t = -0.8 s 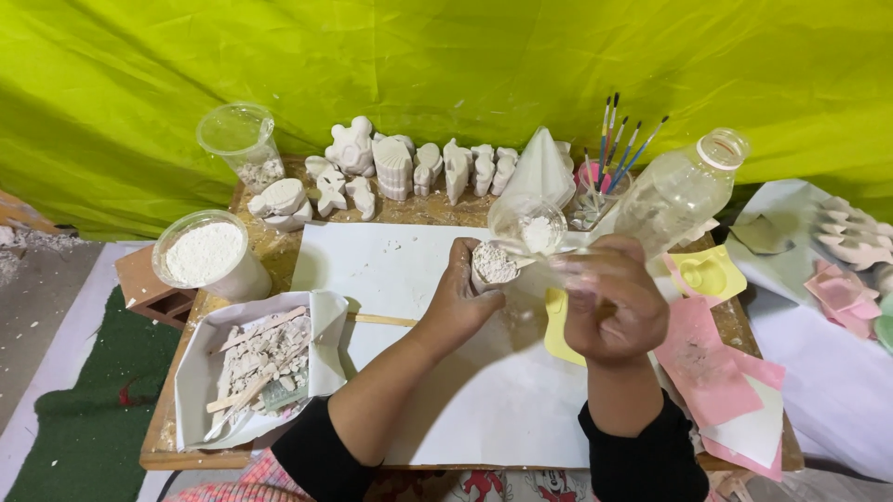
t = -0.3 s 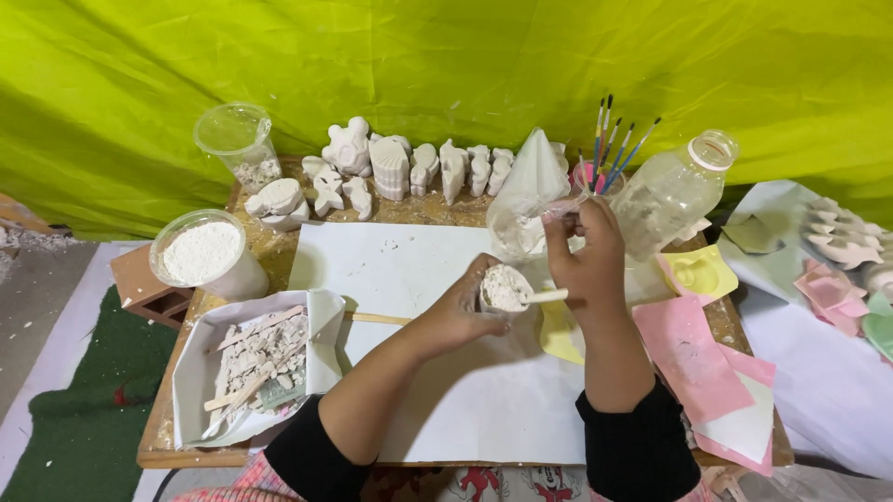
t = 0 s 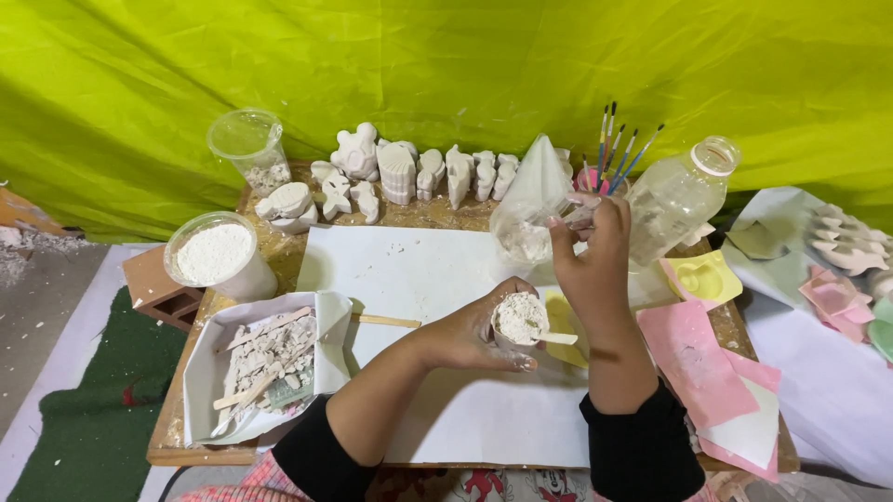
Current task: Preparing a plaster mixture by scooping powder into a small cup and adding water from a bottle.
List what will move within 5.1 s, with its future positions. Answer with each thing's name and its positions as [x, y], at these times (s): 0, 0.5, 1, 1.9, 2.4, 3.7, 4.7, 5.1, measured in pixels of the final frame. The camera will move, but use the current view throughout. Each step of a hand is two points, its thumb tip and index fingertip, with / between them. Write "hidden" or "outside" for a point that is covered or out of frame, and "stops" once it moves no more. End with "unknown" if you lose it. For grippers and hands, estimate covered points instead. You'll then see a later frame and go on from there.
small cup of plaster mixture: [519, 322] [529, 351] [529, 343] [494, 273] [506, 283] [509, 287] [507, 285] [512, 292]
wooden stirring stick: [555, 337] [565, 377] [570, 363] [532, 265] [528, 261] [530, 272] [528, 271] [522, 270]
clear plastic cup with some plaster powder: [525, 241] [496, 238] [364, 229] stops
left hand: [529, 373]/[536, 316] [529, 394]/[547, 336] [528, 379]/[550, 311] [524, 302]/[506, 262] [524, 313]/[513, 271] [529, 318]/[516, 277] [527, 309]/[508, 272] [531, 320]/[516, 281]
right hand: [556, 220]/[572, 202] [530, 210]/[531, 231] [395, 206]/[400, 207] [575, 280]/[568, 239] [537, 253]/[525, 246] [550, 253]/[537, 256] [535, 257]/[530, 264] [531, 254]/[524, 258]

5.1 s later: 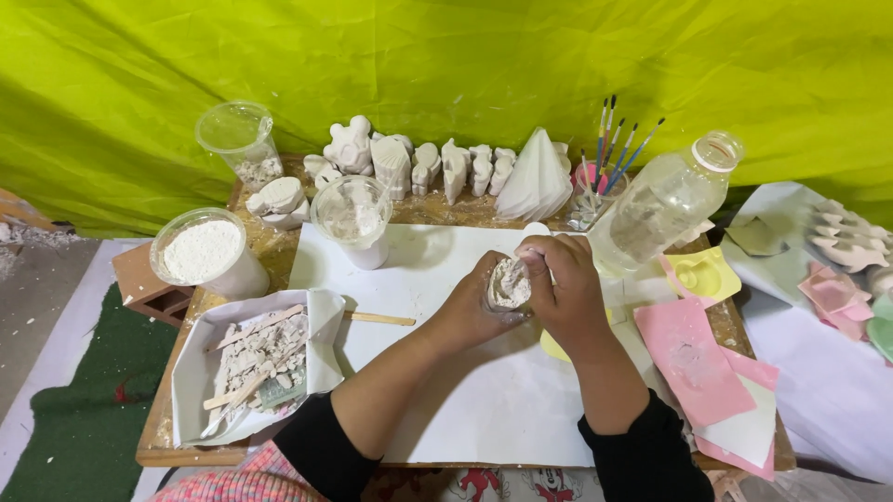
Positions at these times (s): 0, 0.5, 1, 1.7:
small cup of plaster mixture: [508, 287] [496, 270] [501, 259] [512, 264]
wooden stirring stick: [518, 265] [519, 242] [521, 218] [543, 218]
clear plastic water bottle: [666, 204] [666, 204] [661, 204] [642, 217]
left hand: [527, 316]/[513, 276] [523, 297]/[503, 259] [519, 289]/[506, 238] [536, 304]/[518, 234]
right hand: [527, 249]/[520, 253] [568, 239]/[603, 204] [606, 204]/[720, 197] [597, 222]/[693, 204]

